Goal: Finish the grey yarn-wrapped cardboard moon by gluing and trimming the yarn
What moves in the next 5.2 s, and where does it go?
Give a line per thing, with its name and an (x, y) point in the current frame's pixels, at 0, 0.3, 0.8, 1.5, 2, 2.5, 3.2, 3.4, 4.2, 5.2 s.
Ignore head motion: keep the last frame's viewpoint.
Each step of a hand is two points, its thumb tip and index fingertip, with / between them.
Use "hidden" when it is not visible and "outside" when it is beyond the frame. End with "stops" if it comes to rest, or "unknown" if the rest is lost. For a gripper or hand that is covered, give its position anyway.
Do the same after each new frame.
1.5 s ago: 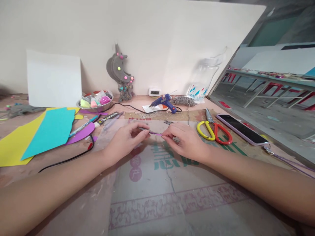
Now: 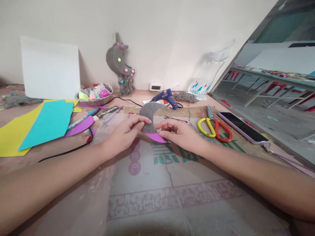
grey yarn-wrapped purple cardboard moon: (148, 122) (148, 122) (149, 121) (152, 123) (147, 120) (149, 124) (157, 123) (156, 123) (132, 97) (129, 103)
left hand: (143, 123)/(150, 123) (148, 133)/(155, 123) (150, 131)/(154, 123) (148, 131)/(156, 127) (140, 115)/(149, 119) (145, 119)/(148, 123) (138, 117)/(139, 125) (145, 122)/(146, 127) (137, 104)/(137, 105) (131, 108)/(129, 109)
right hand: (159, 133)/(157, 129) (163, 127)/(162, 123) (164, 132)/(167, 129) (165, 130)/(165, 128) (163, 127)/(167, 134) (162, 127)/(168, 136) (165, 123)/(169, 130) (165, 124)/(167, 129) (157, 140)/(149, 133) (110, 182)/(99, 201)

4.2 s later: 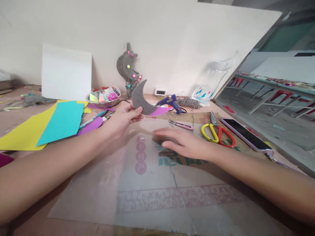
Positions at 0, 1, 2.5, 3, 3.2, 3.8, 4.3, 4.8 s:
grey yarn-wrapped purple cardboard moon: (140, 102) (137, 107) (156, 124) (158, 128) (155, 125) stops
left hand: (145, 108)/(144, 108) (138, 112)/(136, 112) (154, 126)/(153, 129) (157, 130)/(157, 132) (155, 128)/(153, 130) stops
right hand: (162, 143)/(155, 136) (122, 177)/(111, 194) (173, 130)/(170, 127) (175, 124)/(172, 127) (196, 110)/(191, 121) (171, 135)/(168, 131) (169, 134)/(170, 136) (170, 132)/(171, 135)

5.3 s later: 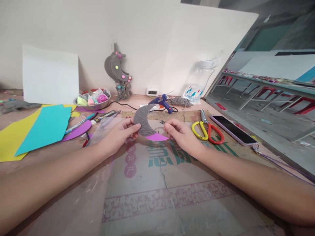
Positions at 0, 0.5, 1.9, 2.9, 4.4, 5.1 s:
grey yarn-wrapped purple cardboard moon: (143, 123) (147, 130) (144, 127) (144, 126) (144, 124) (141, 120)
left hand: (142, 125)/(140, 129) (147, 131)/(146, 132) (144, 127)/(144, 129) (143, 127)/(142, 129) (144, 126)/(144, 127) (142, 122)/(140, 127)
right hand: (165, 125)/(166, 131) (168, 119)/(161, 119) (165, 124)/(165, 127) (163, 126)/(163, 133) (160, 130)/(159, 132) (160, 132)/(162, 135)

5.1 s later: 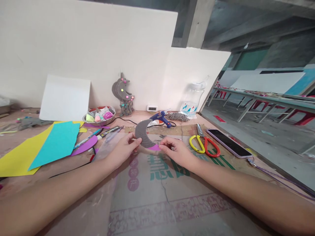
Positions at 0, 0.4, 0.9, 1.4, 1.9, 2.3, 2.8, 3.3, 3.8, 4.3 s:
grey yarn-wrapped purple cardboard moon: (143, 135) (141, 135) (145, 145) (149, 148) (149, 147) (151, 148) (147, 145) (141, 137) (141, 135) (144, 138)
left hand: (143, 137)/(142, 141) (146, 142)/(143, 142) (142, 138)/(138, 149) (148, 147)/(147, 155) (147, 144)/(146, 153) (149, 147)/(149, 155) (147, 143)/(140, 154) (140, 135)/(135, 146) (140, 134)/(136, 146) (142, 136)/(138, 146)
right hand: (159, 145)/(162, 149) (160, 145)/(162, 148) (163, 138)/(163, 142) (154, 145)/(156, 150) (165, 134)/(163, 145) (156, 143)/(156, 145) (165, 144)/(162, 150) (165, 134)/(167, 139) (161, 139)/(159, 136) (158, 144)/(159, 148)

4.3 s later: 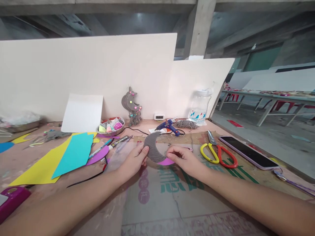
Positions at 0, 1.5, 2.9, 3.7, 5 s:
grey yarn-wrapped purple cardboard moon: (153, 148) (153, 151) (150, 149) (147, 145) (149, 146)
left hand: (150, 146)/(147, 157) (150, 147)/(147, 159) (154, 149)/(152, 148) (148, 144)/(146, 155) (152, 147)/(147, 158)
right hand: (166, 154)/(168, 159) (165, 159)/(164, 160) (166, 158)/(168, 159) (166, 164)/(162, 163) (167, 133)/(166, 130)

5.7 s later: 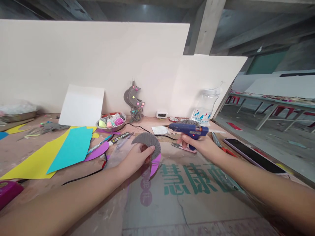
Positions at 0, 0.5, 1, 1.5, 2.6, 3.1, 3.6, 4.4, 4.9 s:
blue hot glue gun: (190, 130) (187, 153) (182, 161) (181, 163) (181, 163) (181, 162) (183, 159) (184, 156) (184, 155)
right hand: (182, 134)/(180, 142) (181, 158)/(181, 159) (175, 168)/(185, 169) (174, 171)/(183, 169) (174, 171)/(182, 170) (175, 168)/(180, 166) (176, 166)/(182, 165) (178, 161)/(178, 154) (177, 161)/(178, 156)

